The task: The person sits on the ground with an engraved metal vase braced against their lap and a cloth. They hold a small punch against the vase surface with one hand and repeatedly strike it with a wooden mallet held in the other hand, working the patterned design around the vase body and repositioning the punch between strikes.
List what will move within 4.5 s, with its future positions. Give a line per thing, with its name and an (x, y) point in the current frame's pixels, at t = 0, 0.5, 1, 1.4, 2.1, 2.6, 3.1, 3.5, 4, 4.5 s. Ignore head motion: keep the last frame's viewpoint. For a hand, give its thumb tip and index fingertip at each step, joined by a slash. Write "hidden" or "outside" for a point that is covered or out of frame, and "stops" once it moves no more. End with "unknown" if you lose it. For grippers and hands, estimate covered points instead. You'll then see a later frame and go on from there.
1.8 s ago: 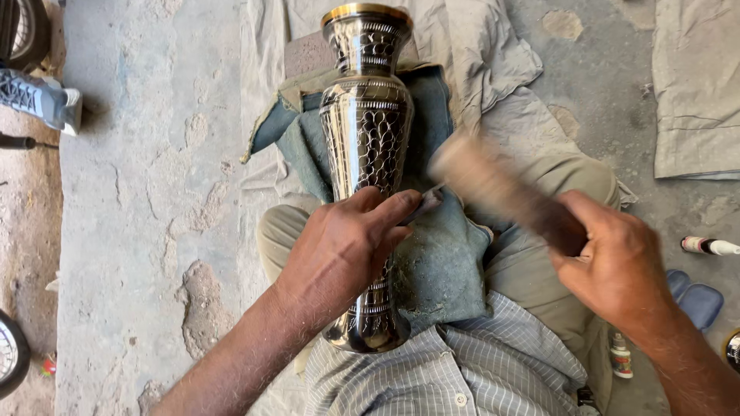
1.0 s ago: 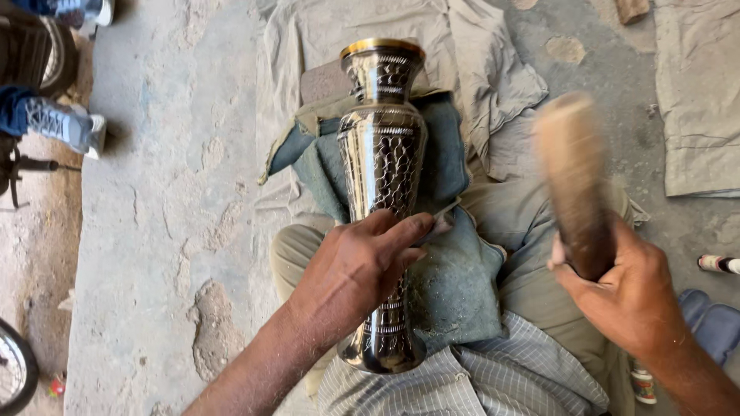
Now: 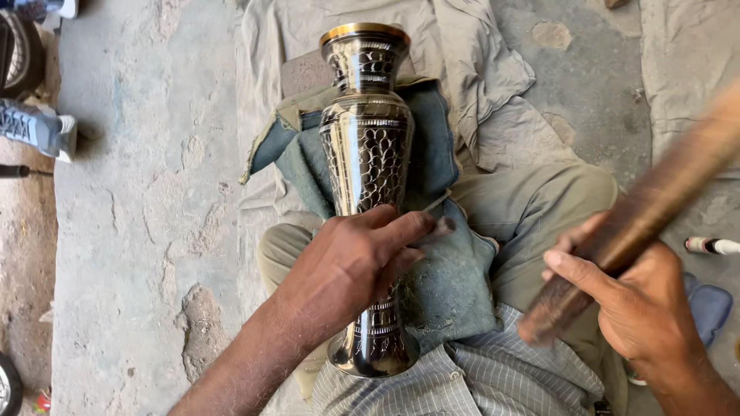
wooden mallet stick: (638, 217) (603, 217) (567, 215) (562, 285) (543, 298) (528, 310) (548, 294) (668, 224) (505, 206) (473, 184)
small metal punch: (432, 229) (433, 218) (438, 223) (440, 243) (341, 284) (347, 275) (365, 255) (388, 256) (392, 258) (396, 263)
left hand: (420, 256)/(424, 227) (419, 252)/(423, 216) (418, 250)/(431, 212) (402, 256)/(435, 230) (365, 300)/(353, 287) (376, 288)/(365, 271) (375, 291)/(371, 256) (393, 292)/(388, 245) (392, 292)/(387, 250) (395, 293)/(395, 254)
right hand: (563, 267)/(573, 251) (540, 271)/(561, 248) (537, 297)/(556, 275) (544, 330)/(577, 294) (419, 315)/(418, 239) (427, 322)/(447, 236) (565, 335)/(576, 271) (608, 321)/(622, 269) (568, 254)/(559, 212) (544, 258)/(520, 211)

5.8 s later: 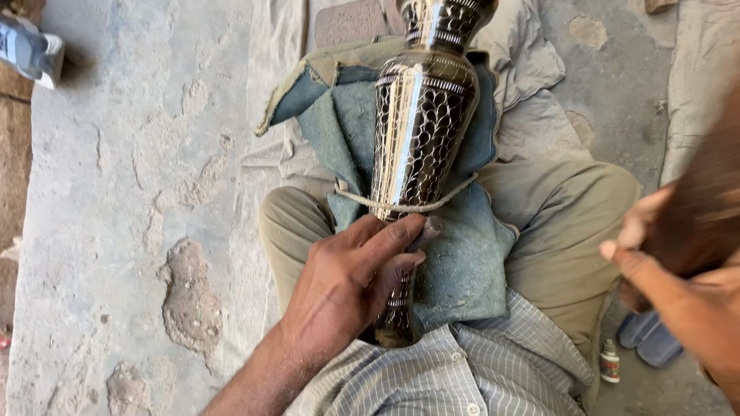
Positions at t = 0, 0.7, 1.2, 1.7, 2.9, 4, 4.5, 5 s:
wooden mallet stick: (694, 208) (536, 218) (540, 213) (547, 224) (690, 249) (629, 279) (712, 315) (702, 339)
small metal punch: (424, 232) (424, 235) (424, 236) (429, 248) (402, 229) (438, 254) stops
left hand: (414, 260)/(422, 220) (421, 263)/(430, 219) (420, 263)/(426, 222) (416, 272)/(425, 236) (407, 266)/(407, 222) (420, 282)/(448, 245) (422, 278)/(451, 245) (424, 277)/(456, 241)
right hand: (607, 247)/(626, 229) (610, 268)/(594, 236) (607, 259)/(596, 226) (611, 276)/(607, 244) (632, 268)/(696, 205) (588, 322)/(613, 302) (602, 328)/(626, 315) (617, 313)/(641, 308)

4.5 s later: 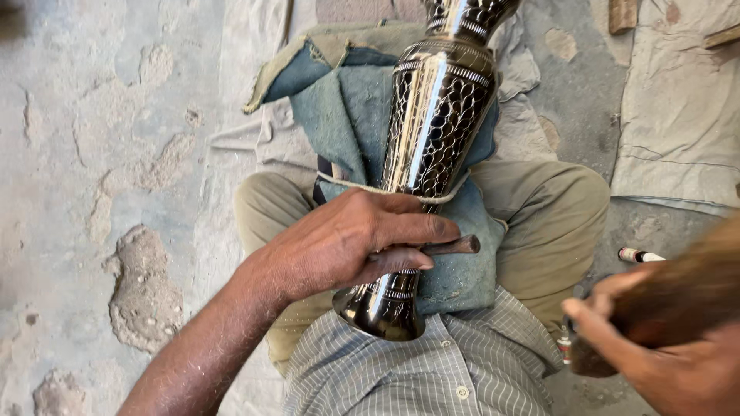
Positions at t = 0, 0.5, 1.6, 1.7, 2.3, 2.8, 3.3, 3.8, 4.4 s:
wooden mallet stick: (665, 303) (666, 323) (539, 116) (611, 60) (492, 160) (554, 101) (477, 148) (452, 162) (432, 152)
small metal punch: (449, 246) (449, 244) (396, 196) (398, 197) (399, 207) (401, 202) (401, 204) (408, 204) (414, 211)
left hand: (433, 269)/(461, 237) (438, 267)/(469, 233) (406, 237)/(392, 187) (408, 235)/(394, 185) (411, 238)/(394, 195) (411, 238)/(396, 191) (410, 241)/(398, 193) (413, 244)/(405, 195) (412, 244)/(412, 201)
right hand: (570, 316)/(590, 304) (592, 302)/(612, 297) (584, 189)/(577, 142) (570, 160)/(571, 120) (584, 183)/(547, 150) (593, 182)/(577, 146) (571, 201)/(548, 155) (544, 196)/(537, 155) (522, 208)/(510, 160)

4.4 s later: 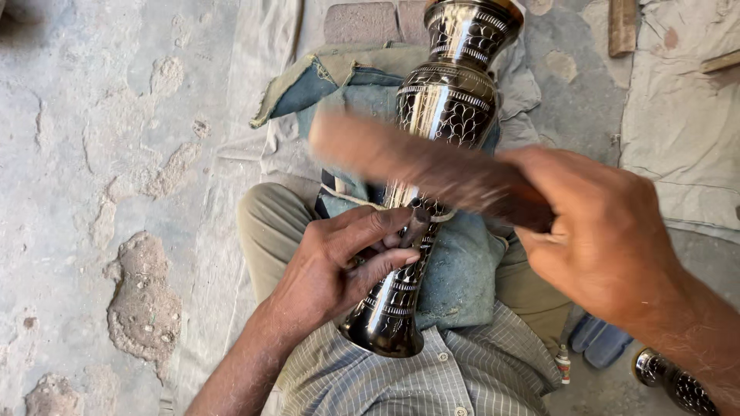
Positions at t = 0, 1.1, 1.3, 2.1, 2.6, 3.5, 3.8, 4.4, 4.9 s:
wooden mallet stick: (434, 170) (694, 183) (613, 117) (522, 199) (560, 162) (700, 179) (692, 206) (546, 190) (602, 143)
small metal punch: (415, 228) (414, 219) (403, 208) (413, 227) (418, 221) (430, 222) (432, 222) (428, 229) (410, 218)
left hand: (413, 261)/(414, 218) (418, 256)/(413, 214) (417, 244)/(401, 213) (422, 247)/(411, 219) (419, 251)/(413, 211) (427, 256)/(431, 212) (429, 255)/(435, 211) (424, 257)/(431, 212) (419, 248)/(406, 207)
right hand: (522, 227)/(511, 180) (597, 222)/(622, 201) (605, 224)/(617, 176) (620, 226)/(597, 178) (595, 218)/(596, 172) (607, 222)/(634, 200) (614, 212)/(637, 178) (625, 244)/(613, 204) (631, 218)/(650, 177)

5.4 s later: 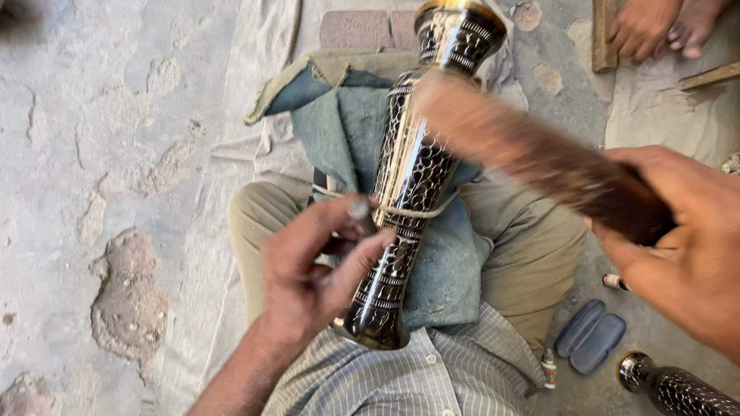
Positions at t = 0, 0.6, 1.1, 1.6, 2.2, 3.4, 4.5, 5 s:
engraved metal vase with gold rim: (415, 173) (415, 173) (415, 173) (415, 173) (415, 173) (415, 173) (410, 175) (427, 184)
wooden mallet stick: (543, 156) (677, 187) (551, 173) (696, 190) (594, 158) (518, 244) hidden hidden
small metal punch: (363, 217) (408, 211) (409, 213) (408, 211) (415, 219) (401, 239) (345, 274) (315, 225)
left hand: (389, 240)/(374, 206) (408, 245)/(408, 194) (409, 247)/(410, 203) (409, 248)/(409, 200) (410, 248)/(417, 209) (403, 260)/(412, 225) (372, 293)/(352, 264) (338, 232)/(328, 218)
right hand: (598, 222)/(603, 187) (609, 206)/(633, 163) (594, 228)/(591, 183) (614, 239)/(624, 232) (583, 232)/(593, 178) (562, 286)/(572, 245) (409, 309)/(408, 237) (408, 319)/(437, 252)

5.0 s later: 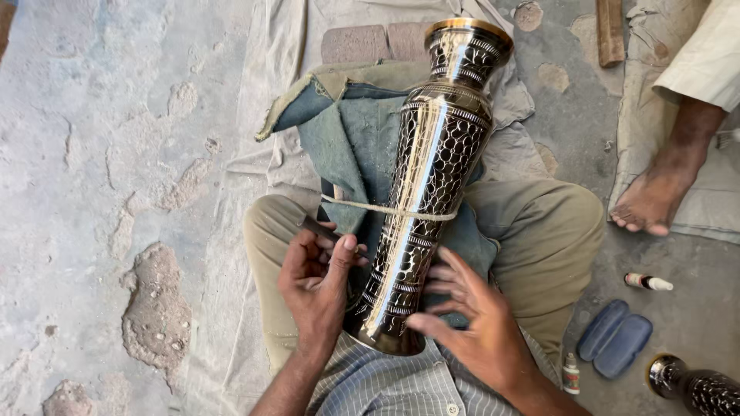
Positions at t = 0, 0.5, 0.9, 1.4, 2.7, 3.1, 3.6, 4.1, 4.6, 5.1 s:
wooden mallet stick: hidden (513, 303) (654, 233) (586, 237) (665, 256) (579, 266) (540, 295) (505, 320) (570, 295) (544, 219)
small metal punch: (324, 232) (387, 200) (418, 202) (437, 220) (437, 232) (406, 227) (357, 280) (336, 225) (424, 247) (423, 243)
left hand: (346, 238)/(336, 224) (403, 232)/(395, 194) (422, 241)/(414, 213) (426, 247)/(444, 207) (424, 254)/(448, 222) (401, 248)/(419, 226) (388, 290)/(371, 266) (355, 248)/(345, 214) (423, 273)/(422, 237) (416, 271)/(419, 232)
right hand: (418, 322)/(445, 254) (504, 336)/(517, 277) (592, 317)/(614, 258) (577, 304)/(605, 257) (578, 319)/(623, 286) (552, 312)/(586, 289) (418, 316)/(406, 257) (486, 335)/(503, 284) (531, 364)/(533, 296) (593, 272)/(606, 224)

